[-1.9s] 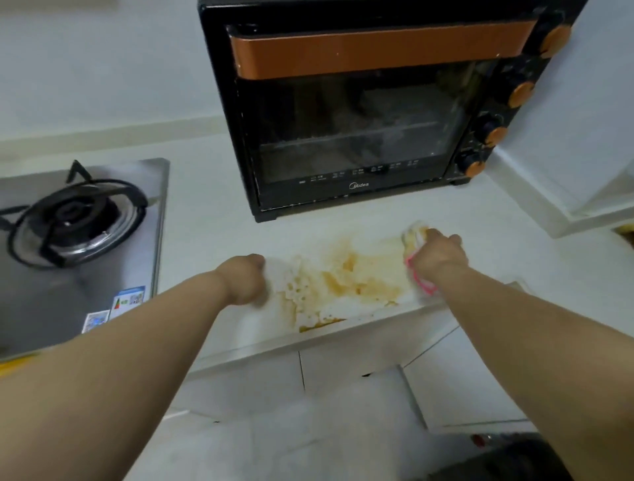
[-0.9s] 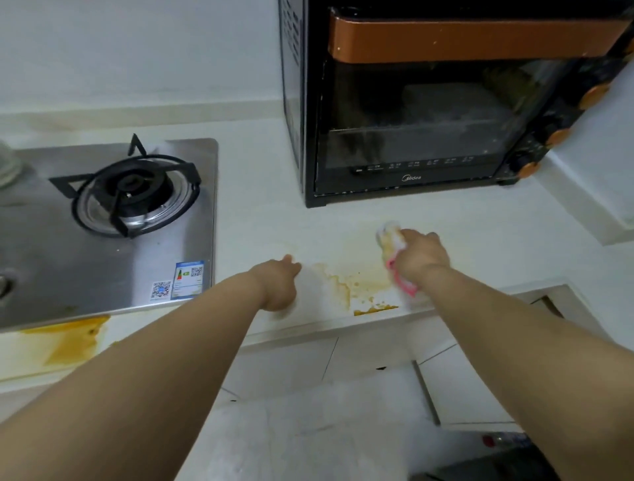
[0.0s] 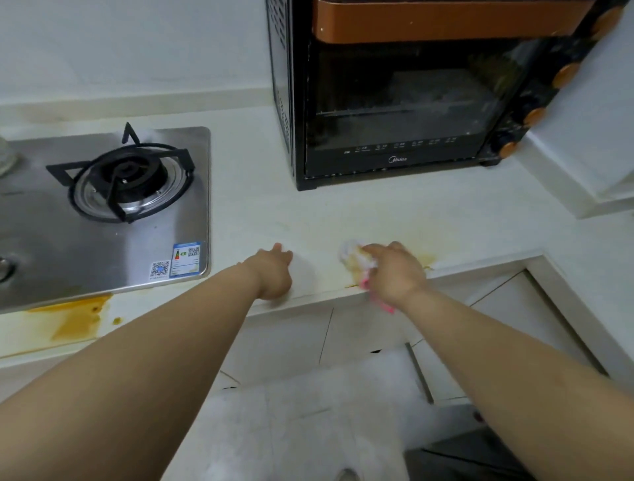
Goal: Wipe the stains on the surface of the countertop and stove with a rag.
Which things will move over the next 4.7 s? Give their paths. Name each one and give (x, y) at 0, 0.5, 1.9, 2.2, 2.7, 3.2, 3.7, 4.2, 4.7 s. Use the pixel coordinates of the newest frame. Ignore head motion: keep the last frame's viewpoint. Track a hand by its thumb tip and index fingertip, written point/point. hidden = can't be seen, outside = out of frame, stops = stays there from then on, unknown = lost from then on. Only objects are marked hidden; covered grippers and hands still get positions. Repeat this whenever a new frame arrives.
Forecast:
white rag with pink trim: (360, 266) (371, 263) (338, 279) (448, 256) (442, 251) (428, 243) (432, 249) (427, 258) (395, 265)
left hand: (274, 273)/(287, 248) (283, 290)/(298, 253) (289, 280)/(295, 254) (301, 281)/(312, 253) (306, 276)/(319, 241) (305, 276)/(316, 241) (302, 279)/(316, 245) (306, 276)/(317, 243) (309, 276)/(317, 243)
right hand: (366, 268)/(360, 245) (379, 267)/(377, 244) (346, 292)/(346, 263) (452, 257)/(466, 250) (446, 256)/(457, 249) (434, 257)/(441, 241) (450, 260)/(452, 245) (429, 261)/(438, 250) (406, 269)/(408, 254)

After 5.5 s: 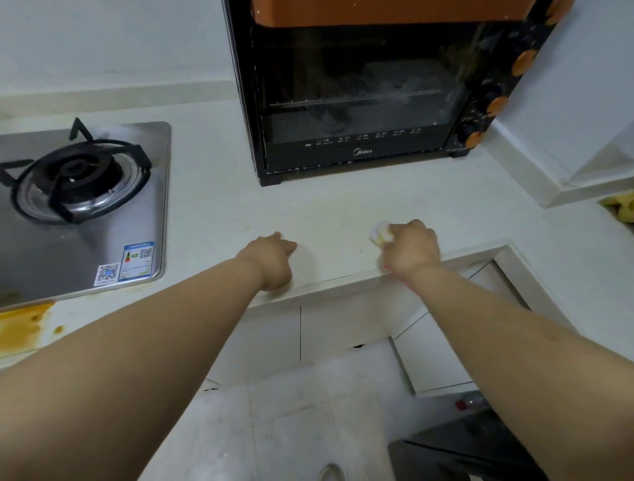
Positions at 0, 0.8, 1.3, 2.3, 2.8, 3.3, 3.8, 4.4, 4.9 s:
white rag with pink trim: (382, 237) (345, 260) (379, 248) (267, 224) (212, 233) (205, 241) (203, 270) (170, 300) (145, 308)
left hand: (279, 265)/(288, 253) (273, 268)/(292, 240) (272, 268)/(293, 239) (231, 267)/(235, 255) (184, 251)/(196, 248) (169, 255)/(193, 231) (173, 295)/(195, 273) (131, 345)/(167, 304) (83, 358)/(135, 318)
right hand: (390, 248)/(386, 237) (372, 273)/(351, 273) (399, 254)/(383, 245) (286, 240)/(272, 214) (233, 238)/(216, 213) (226, 251)/(208, 230) (226, 284)/(213, 255) (191, 306)/(176, 292) (165, 317)/(158, 304)

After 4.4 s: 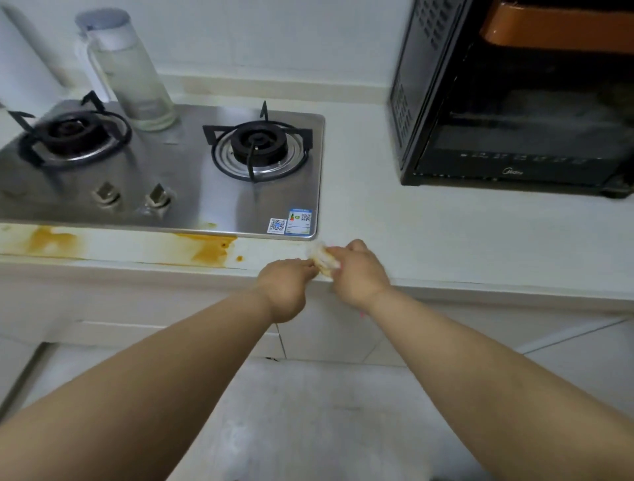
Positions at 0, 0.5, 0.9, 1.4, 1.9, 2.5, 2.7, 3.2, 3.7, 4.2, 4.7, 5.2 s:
white rag with pink trim: (323, 259) (303, 260) (304, 242) (218, 246) (203, 243) (206, 236) (235, 244) (176, 247) (154, 236) (172, 250) (196, 262) (222, 244)
left hand: (296, 285)/(321, 261) (260, 283)/(295, 265) (152, 272)/(170, 254) (121, 278)/(145, 246) (116, 280)/(145, 250) (112, 279)/(142, 249) (112, 277)/(140, 263) (102, 272)/(128, 259) (105, 271)/(132, 254) (101, 272)/(134, 246) (103, 272)/(135, 246) (105, 265)/(135, 241)
right hand: (340, 268)/(327, 254) (320, 271)/(312, 260) (300, 272)/(313, 245) (223, 264)/(230, 241) (210, 264)/(215, 243) (210, 249)/(217, 239) (247, 255)/(252, 245) (193, 258)/(192, 245) (167, 249)/(166, 236) (189, 260)/(183, 241) (200, 266)/(198, 249) (233, 260)/(232, 241)

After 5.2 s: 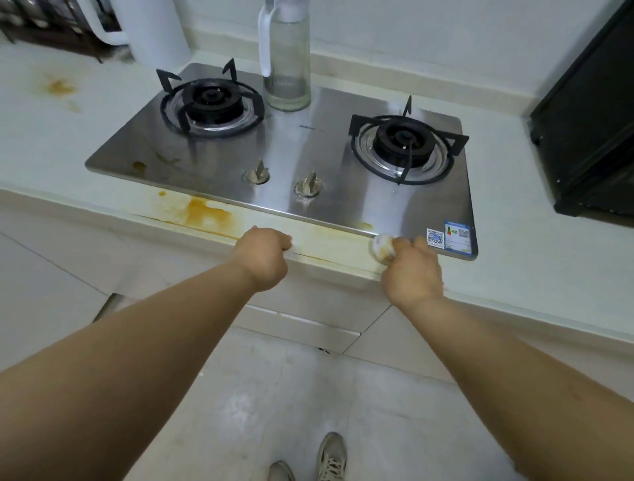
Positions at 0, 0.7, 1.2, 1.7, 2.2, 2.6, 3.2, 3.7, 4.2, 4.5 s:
white rag with pink trim: (383, 249) (333, 240) (376, 256) (376, 246) (379, 251) (367, 223) (377, 229) (380, 250) (339, 248) (398, 252)
left hand: (271, 253)/(291, 230) (266, 254)/(280, 245) (272, 254)/(282, 243) (274, 250)/(280, 246) (270, 247)/(282, 238) (271, 247)/(280, 243) (271, 246)/(285, 236) (272, 248)/(283, 238) (268, 256)/(283, 242) (268, 257)/(286, 233)
right hand: (400, 270)/(392, 247) (353, 255)/(341, 234) (390, 267)/(377, 253) (372, 254)/(374, 238) (386, 271)/(376, 263) (377, 242)/(363, 230) (397, 251)/(378, 228) (398, 274)/(377, 260) (353, 268)/(340, 262) (401, 276)/(392, 259)

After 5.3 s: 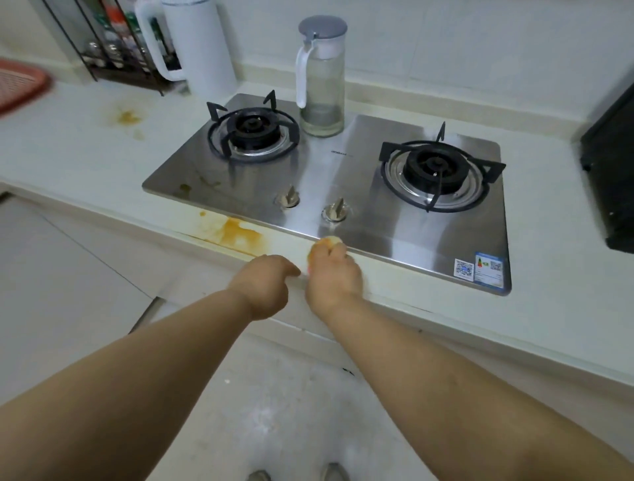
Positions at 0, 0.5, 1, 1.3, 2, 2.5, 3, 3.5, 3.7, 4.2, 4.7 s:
white rag with pink trim: (324, 248) (285, 242) (274, 237) (313, 252) (265, 232) (280, 237) (177, 210) outside outside outside outside
left hand: (274, 279)/(300, 263) (169, 241)/(191, 223) (148, 240)/(170, 224) (142, 234)/(173, 221) (142, 235)/(174, 221) (141, 235)/(175, 221) (110, 233)/(142, 211) outside outside outside outside
right hand: (323, 272)/(324, 243) (289, 267)/(287, 250) (270, 247)/(272, 242) (315, 264)/(312, 264) (264, 250)/(260, 241) (282, 257)/(273, 247) (177, 210)/(168, 208) outside outside outside outside

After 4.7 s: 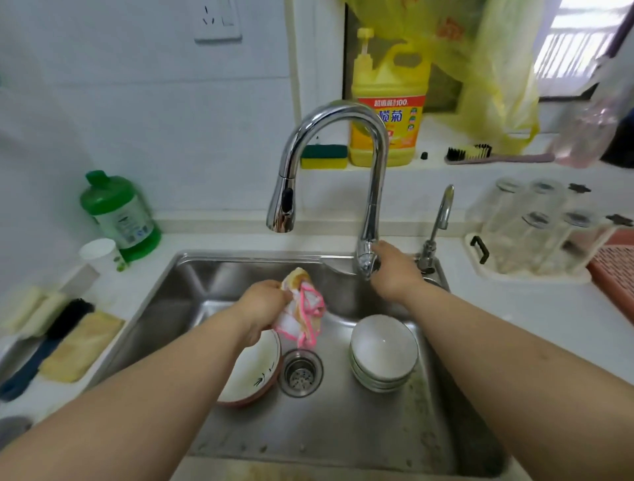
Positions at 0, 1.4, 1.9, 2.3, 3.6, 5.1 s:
white rag with pink trim: (300, 307) (272, 264) (285, 286) (266, 273) (276, 269) (273, 270)
left hand: (287, 301)/(297, 301) (270, 265)/(277, 258) (291, 270)/(289, 268) (272, 252)/(269, 254) (251, 242)/(254, 257) (261, 253)/(280, 268)
right hand: (378, 271)/(373, 248) (275, 243)/(268, 240) (303, 242)/(300, 245) (272, 263)/(276, 257) (302, 263)/(291, 259) (271, 243)/(274, 237)

